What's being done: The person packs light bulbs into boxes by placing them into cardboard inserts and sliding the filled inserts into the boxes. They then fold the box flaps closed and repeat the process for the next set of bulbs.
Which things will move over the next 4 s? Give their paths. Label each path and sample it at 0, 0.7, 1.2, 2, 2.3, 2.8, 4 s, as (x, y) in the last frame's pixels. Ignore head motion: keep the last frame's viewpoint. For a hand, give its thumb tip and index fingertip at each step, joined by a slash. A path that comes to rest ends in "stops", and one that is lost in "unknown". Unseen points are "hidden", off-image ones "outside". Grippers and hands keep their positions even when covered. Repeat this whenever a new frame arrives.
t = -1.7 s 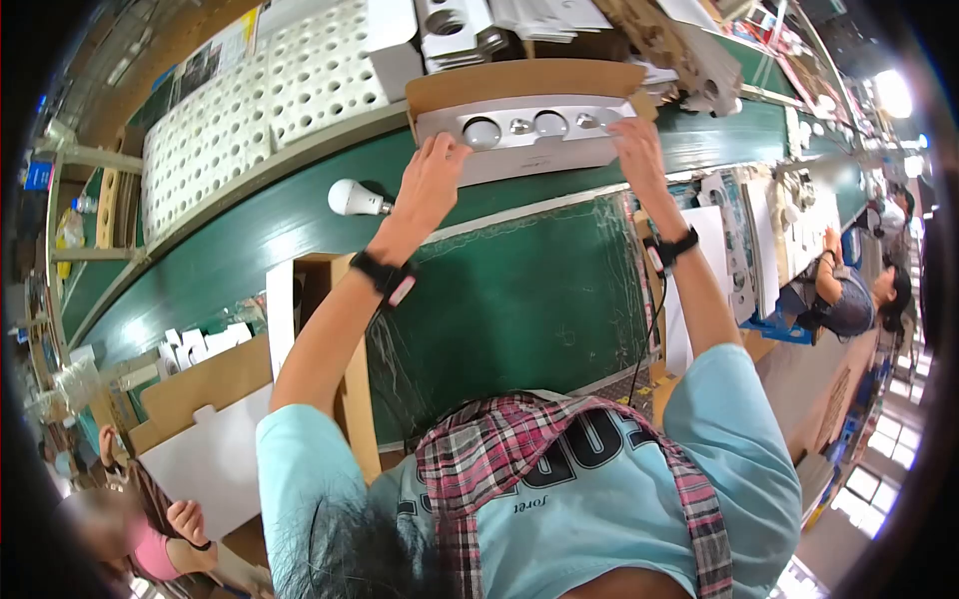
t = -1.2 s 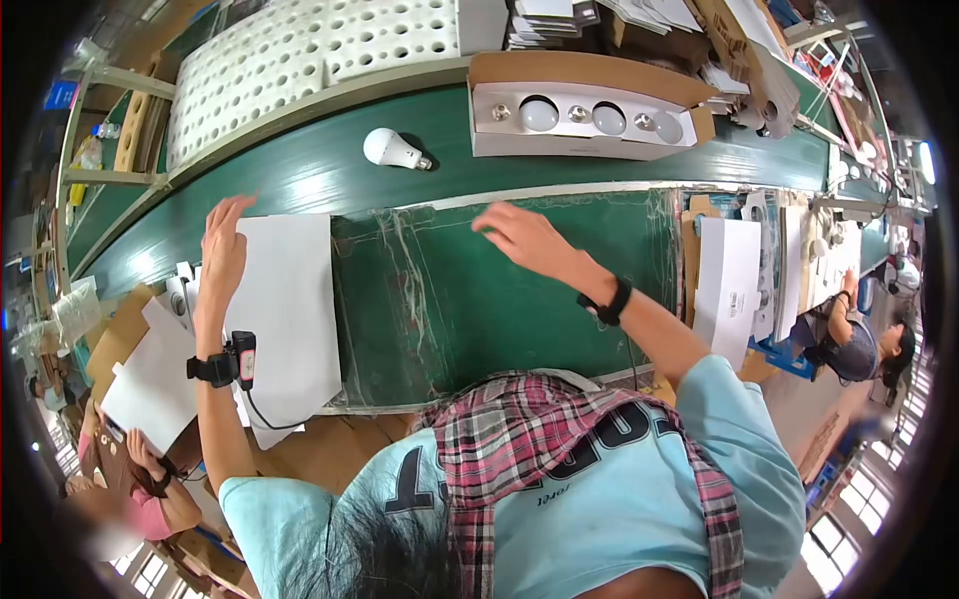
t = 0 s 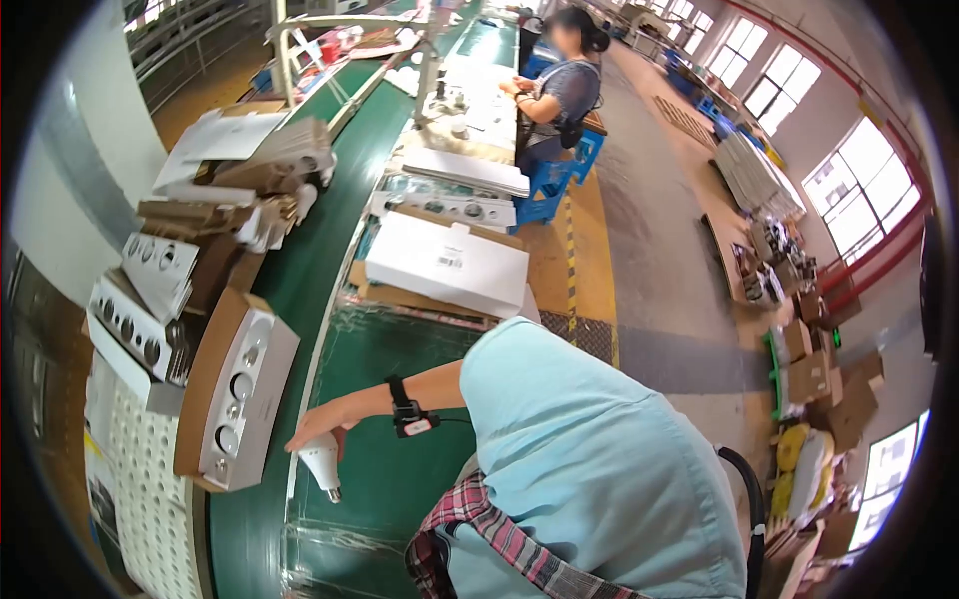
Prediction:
open white box with brown insert: hidden outside (362, 570) (355, 478) (358, 487) (356, 490) (357, 481)
white light bulb: (321, 461) (390, 358) (380, 411) (361, 506) (348, 517) (364, 514) (366, 506)
left hand: outside/(240, 598) outside outside (360, 564)/(348, 554) stops
right hand: (290, 448)/(305, 456) (379, 322)/(376, 352) (369, 374)/(362, 404) (335, 489)/(344, 506) (329, 508)/(334, 516) (346, 516)/(347, 501) (362, 472)/(349, 479)

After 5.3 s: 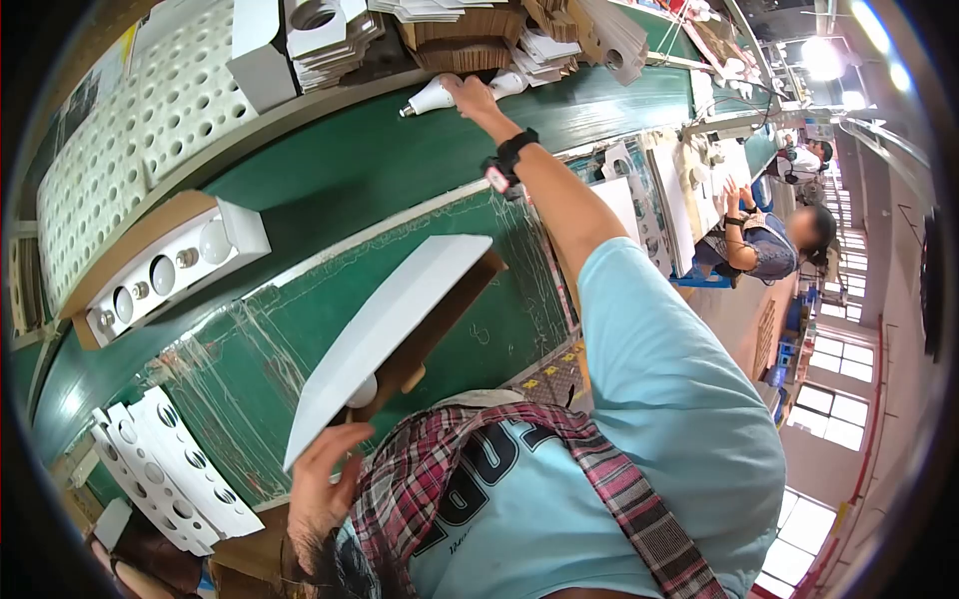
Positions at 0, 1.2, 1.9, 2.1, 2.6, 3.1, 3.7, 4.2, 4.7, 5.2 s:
open white box with brown insert: (393, 341) (386, 310) (389, 307) (379, 305) (345, 276) (344, 240) stops
white light bulb: (432, 96) (394, 334) (392, 322) (382, 309) (397, 312) stops
flat unfolded box blanks: hidden hidden hidden hidden (546, 303) (546, 303) (529, 286) (532, 285) (608, 318) (714, 354)
left hand: (355, 461)/(367, 433) (363, 385)/(376, 365) (363, 383)/(374, 362) (364, 381)/(375, 360) (455, 403)/(473, 393) (543, 297)/(543, 272) (518, 273)/(514, 252) (516, 282)/(512, 261) (536, 295)/(527, 269) (691, 368)/(683, 313)
right hand: (433, 89)/(451, 80) (413, 355)/(384, 303) (405, 344)/(382, 305) (406, 321)/(390, 312) (571, 384)/(573, 375) (567, 372)/(565, 371) (545, 310)/(553, 317) (545, 314)/(547, 319) (615, 345)/(616, 341) (712, 452)/(715, 437)

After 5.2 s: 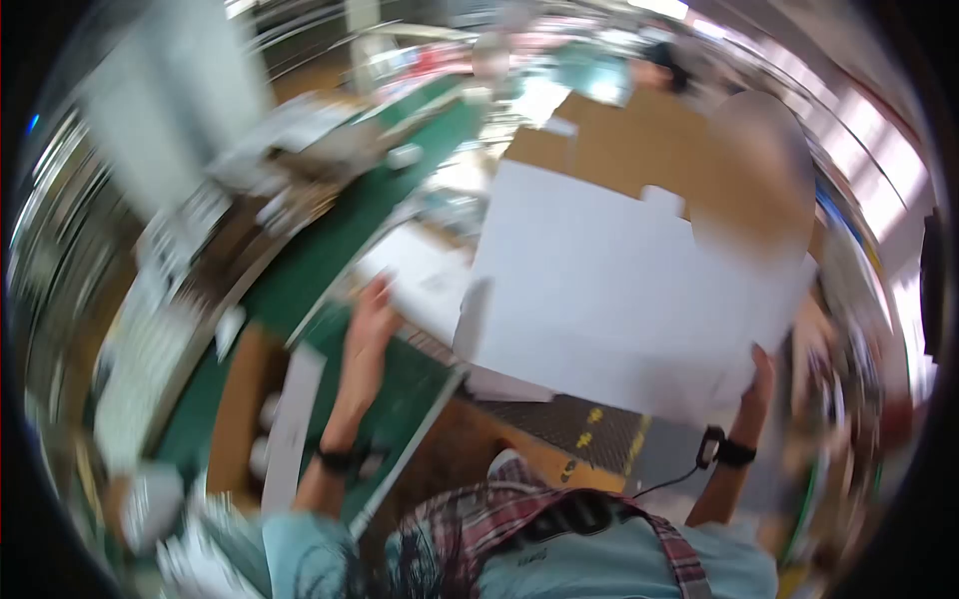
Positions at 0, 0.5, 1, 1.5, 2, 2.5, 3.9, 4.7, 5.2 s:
open white box with brown insert: (267, 422) (267, 422) (267, 422) (267, 422) (267, 422) (267, 422) (287, 449) (294, 415) (281, 419)
white light bulb: (229, 329) (229, 329) (229, 329) (229, 329) (216, 380) (242, 416) (291, 379) (303, 365) (311, 356)
white light bulb: (402, 156) (402, 156) (402, 156) (402, 156) (402, 156) (402, 156) (402, 156) (365, 229) (347, 269)
flat unfolded box blanks: (637, 262) (230, 493) (264, 595) (273, 590) stops
left hand: (391, 306)/(387, 272) outside outside (186, 471)/(180, 457) (211, 393)/(206, 394) (198, 448)/(184, 422) (292, 442)/(293, 425) (301, 421)/(303, 404) (281, 424)/(282, 405)
right hand: (751, 351)/(748, 332) (299, 450)/(282, 431) (295, 579)/(299, 566) (230, 342)/(231, 335) (285, 337)/(285, 336) (195, 422)/(184, 373) (264, 372)/(273, 361) (322, 229)/(341, 213) (296, 277)/(307, 256)

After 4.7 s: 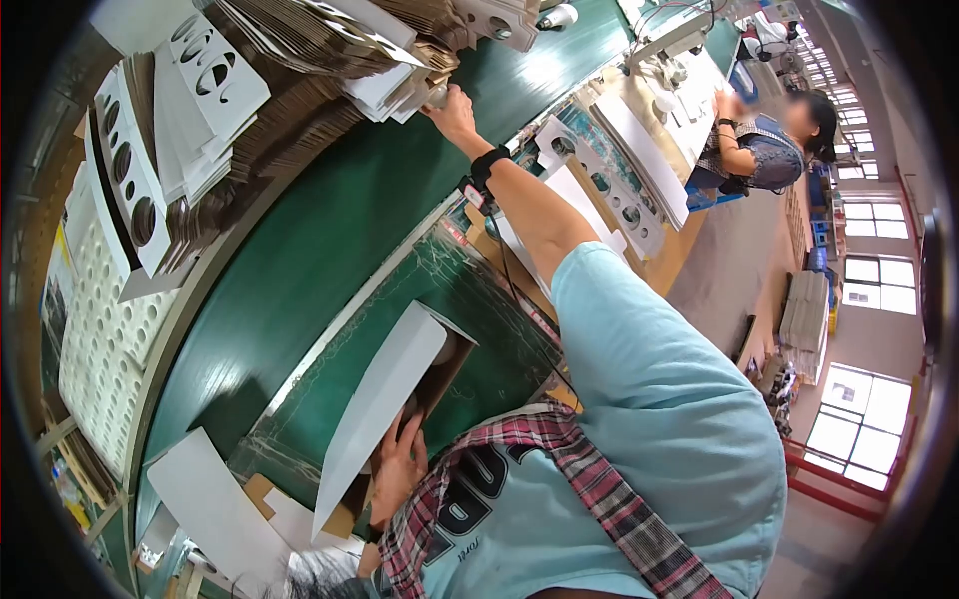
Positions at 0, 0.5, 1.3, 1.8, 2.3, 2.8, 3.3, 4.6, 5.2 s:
white light bulb: (414, 359) (429, 343) stops
white light bulb: (437, 97) (495, 271) (435, 532) (402, 499) (372, 430) stops
empty white box with open lid: (217, 509) (217, 509) (217, 509) (217, 509) (217, 509) (217, 509) (201, 515) (91, 342) (91, 342)
left hand: (419, 436)/(421, 414) (445, 485)/(444, 463) (432, 495)/(395, 505) (385, 479)/(372, 464) (372, 491)/(374, 475) (291, 562)/(279, 563) (206, 569)/(190, 567) (181, 527)/(168, 512) (279, 535)/(273, 524)
right hand: (416, 106)/(447, 89) (502, 297)/(497, 233) (481, 513)/(465, 514) (443, 476)/(430, 470) (383, 431)/(380, 417) (425, 444)/(408, 432) (471, 451)/(462, 446) (485, 367)/(479, 357) (476, 243)/(456, 233)

